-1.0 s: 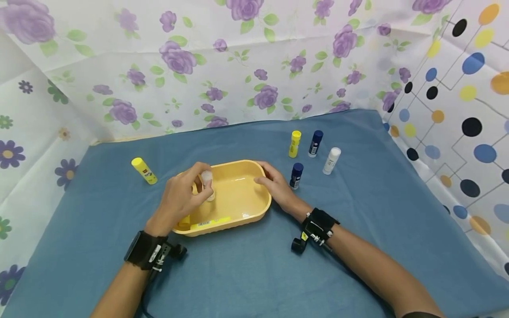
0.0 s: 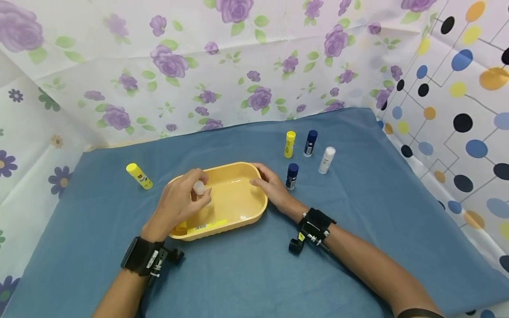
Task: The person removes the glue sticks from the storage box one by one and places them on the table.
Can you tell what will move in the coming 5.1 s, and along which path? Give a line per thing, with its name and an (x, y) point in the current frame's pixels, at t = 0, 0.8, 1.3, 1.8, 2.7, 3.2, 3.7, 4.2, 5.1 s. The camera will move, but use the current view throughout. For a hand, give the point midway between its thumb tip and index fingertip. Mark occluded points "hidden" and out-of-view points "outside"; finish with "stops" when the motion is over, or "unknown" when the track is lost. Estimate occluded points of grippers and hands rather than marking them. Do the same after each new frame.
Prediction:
white glue stick: (200, 191) (201, 192) (198, 193) (195, 192) (142, 186) (134, 200) (145, 209) (143, 210) hidden
left hand: (206, 187) (203, 182) (202, 192) (199, 192) (147, 185) (142, 196) (152, 206) (151, 206) (169, 198)

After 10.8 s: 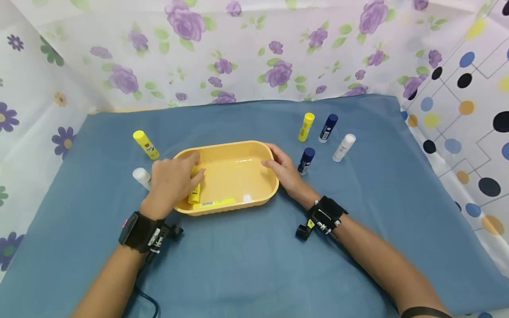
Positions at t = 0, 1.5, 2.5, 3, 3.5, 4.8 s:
yellow glue stick: (195, 185) (136, 144) (121, 162) stops
left hand: (199, 167) (133, 141) (120, 157) (105, 139) (123, 134) (205, 186)

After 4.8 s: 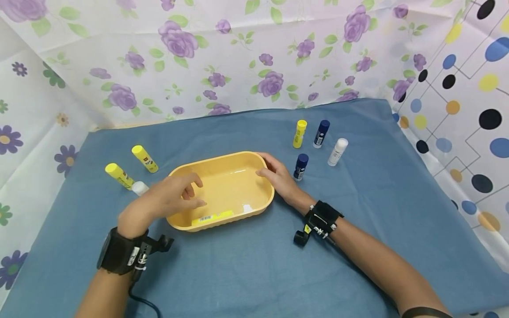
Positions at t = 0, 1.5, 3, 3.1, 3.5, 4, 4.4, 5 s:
left hand: (202, 195) (206, 206) (210, 198) (210, 197) (210, 196) (209, 195) stops

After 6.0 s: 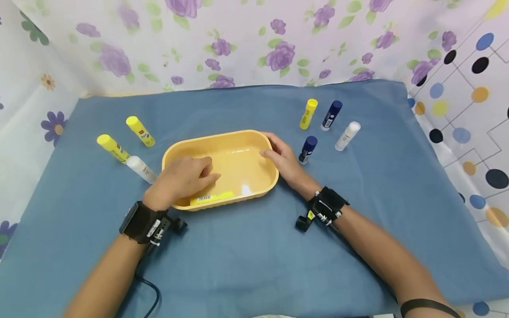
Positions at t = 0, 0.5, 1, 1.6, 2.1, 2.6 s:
yellow glue stick: (212, 198) (212, 198) (212, 198) (217, 200) (214, 195) (200, 171)

